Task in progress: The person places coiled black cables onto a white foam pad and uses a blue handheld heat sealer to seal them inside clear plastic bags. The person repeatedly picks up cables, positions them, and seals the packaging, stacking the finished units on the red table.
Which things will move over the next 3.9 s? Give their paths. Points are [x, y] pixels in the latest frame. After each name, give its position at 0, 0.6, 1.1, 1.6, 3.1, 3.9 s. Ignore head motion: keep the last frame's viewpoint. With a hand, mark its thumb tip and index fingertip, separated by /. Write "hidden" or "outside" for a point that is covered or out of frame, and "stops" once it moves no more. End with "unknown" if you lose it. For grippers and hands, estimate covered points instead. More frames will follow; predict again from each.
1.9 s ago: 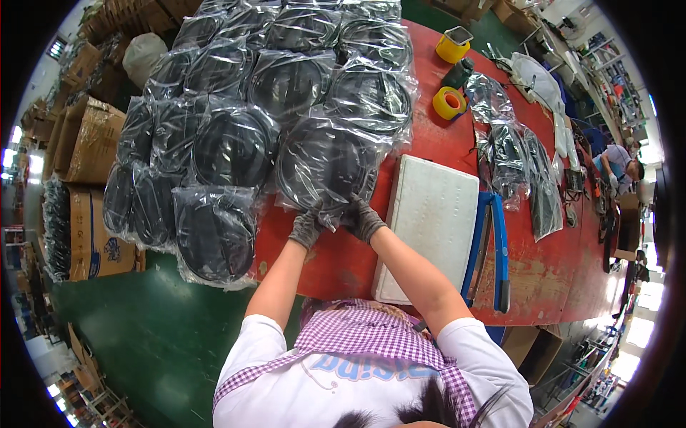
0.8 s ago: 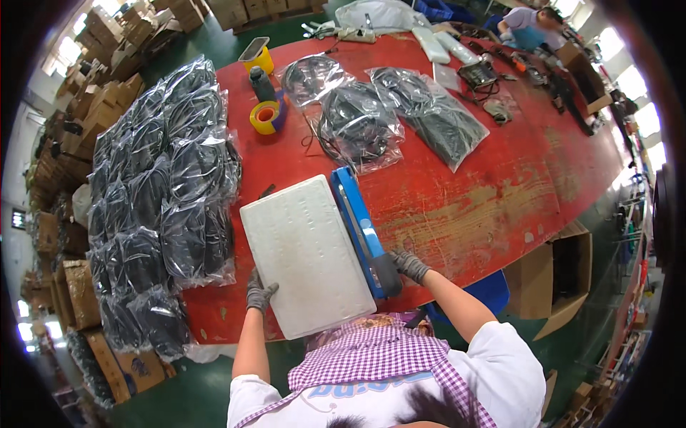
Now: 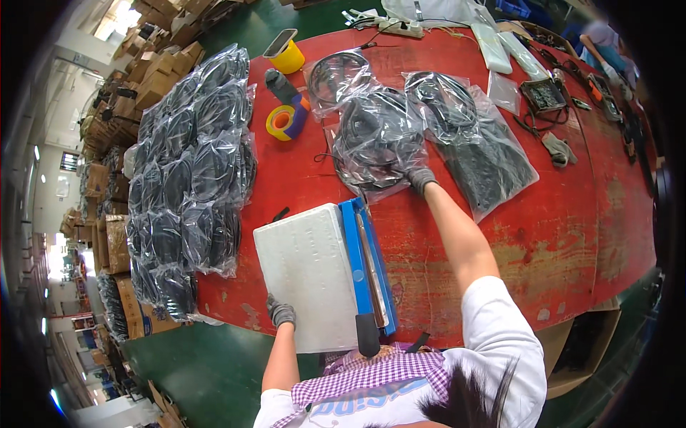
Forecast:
coiled black cable in clear bag: [339, 79] [339, 79] [339, 79] [338, 80] [342, 348] [349, 284]
coiled black cable in clear bag: [379, 134] [460, 219] [460, 230] stops
coiled black cable in clear bag: [375, 148] [457, 225] hidden hidden hidden hidden
coiled black cable in clear bag: [369, 155] [414, 165] [412, 176] stops
left hand: [269, 296]/[271, 297] [285, 301]/[269, 293] [303, 310]/[268, 297] [308, 311]/[272, 299] [305, 327]/[322, 313] [318, 283]/[320, 279]
right hand: [398, 162]/[405, 156] [506, 242]/[514, 237] [388, 111]/[391, 117] [381, 90]/[380, 101] [402, 319]/[407, 319] [424, 308]/[429, 303]

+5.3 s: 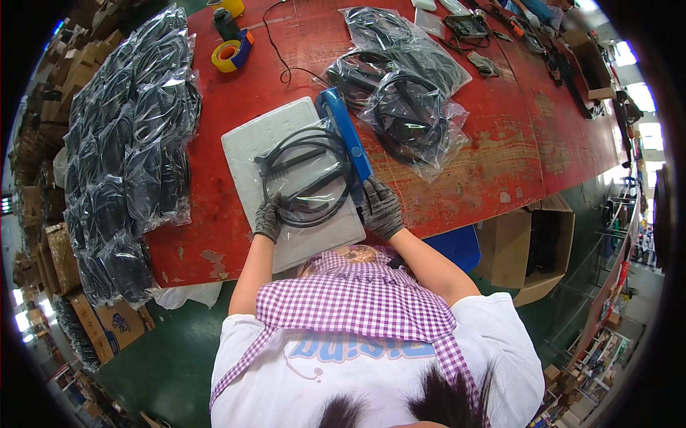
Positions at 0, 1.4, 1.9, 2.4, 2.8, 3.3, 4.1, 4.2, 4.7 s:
coiled black cable in clear bag: [307, 178] [220, 229] stops
coiled black cable in clear bag: [413, 116] [410, 116] [419, 57] [298, 236] [335, 193] [325, 188] [304, 171] stops
left hand: [277, 194]/[278, 194] [218, 259]/[216, 259] [276, 192]/[290, 188] [251, 242]/[263, 233] [292, 181]/[297, 179] [288, 181]/[289, 181] [260, 181]/[255, 177] [257, 198]/[250, 193] [304, 209]/[311, 208]
right hand: [368, 202]/[369, 183] [431, 160]/[430, 164] [389, 50]/[378, 50] [367, 248]/[366, 253] [402, 231]/[401, 235] [370, 156]/[372, 149] [366, 202]/[367, 182] stops

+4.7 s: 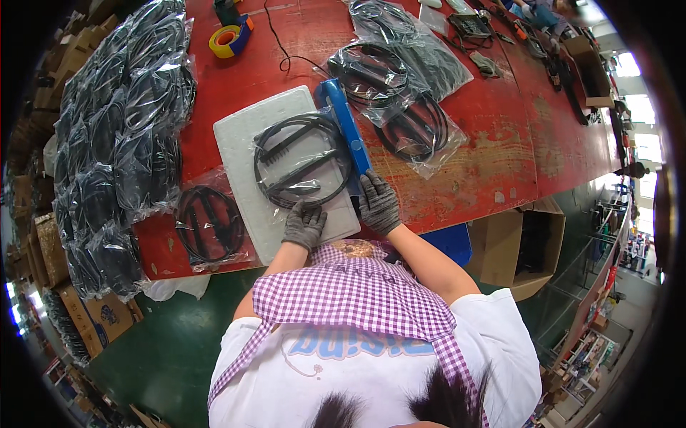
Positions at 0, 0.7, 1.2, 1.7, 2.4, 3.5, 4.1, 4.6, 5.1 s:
coiled black cable in clear bag: [302, 162] [307, 155] [219, 216] [210, 217] stops
blue heat sealer: [347, 139] [354, 141] [356, 150] [351, 140] [355, 140] [358, 148] stops
left hand: [299, 202]/[306, 202] [314, 177]/[316, 183] [195, 226]/[188, 216] [180, 218]/[175, 216] [232, 211]/[231, 200] [294, 340]/[303, 325] [318, 300]/[313, 281] [316, 298]/[308, 279] [259, 293]/[260, 297]
right hand: [364, 197]/[365, 178] [367, 193]/[367, 174] [369, 192]/[372, 173] [363, 193]/[368, 169] [363, 190]/[367, 166] [344, 321]/[336, 317] [328, 295]/[324, 274] [323, 292]/[323, 276] [321, 272]/[323, 265]

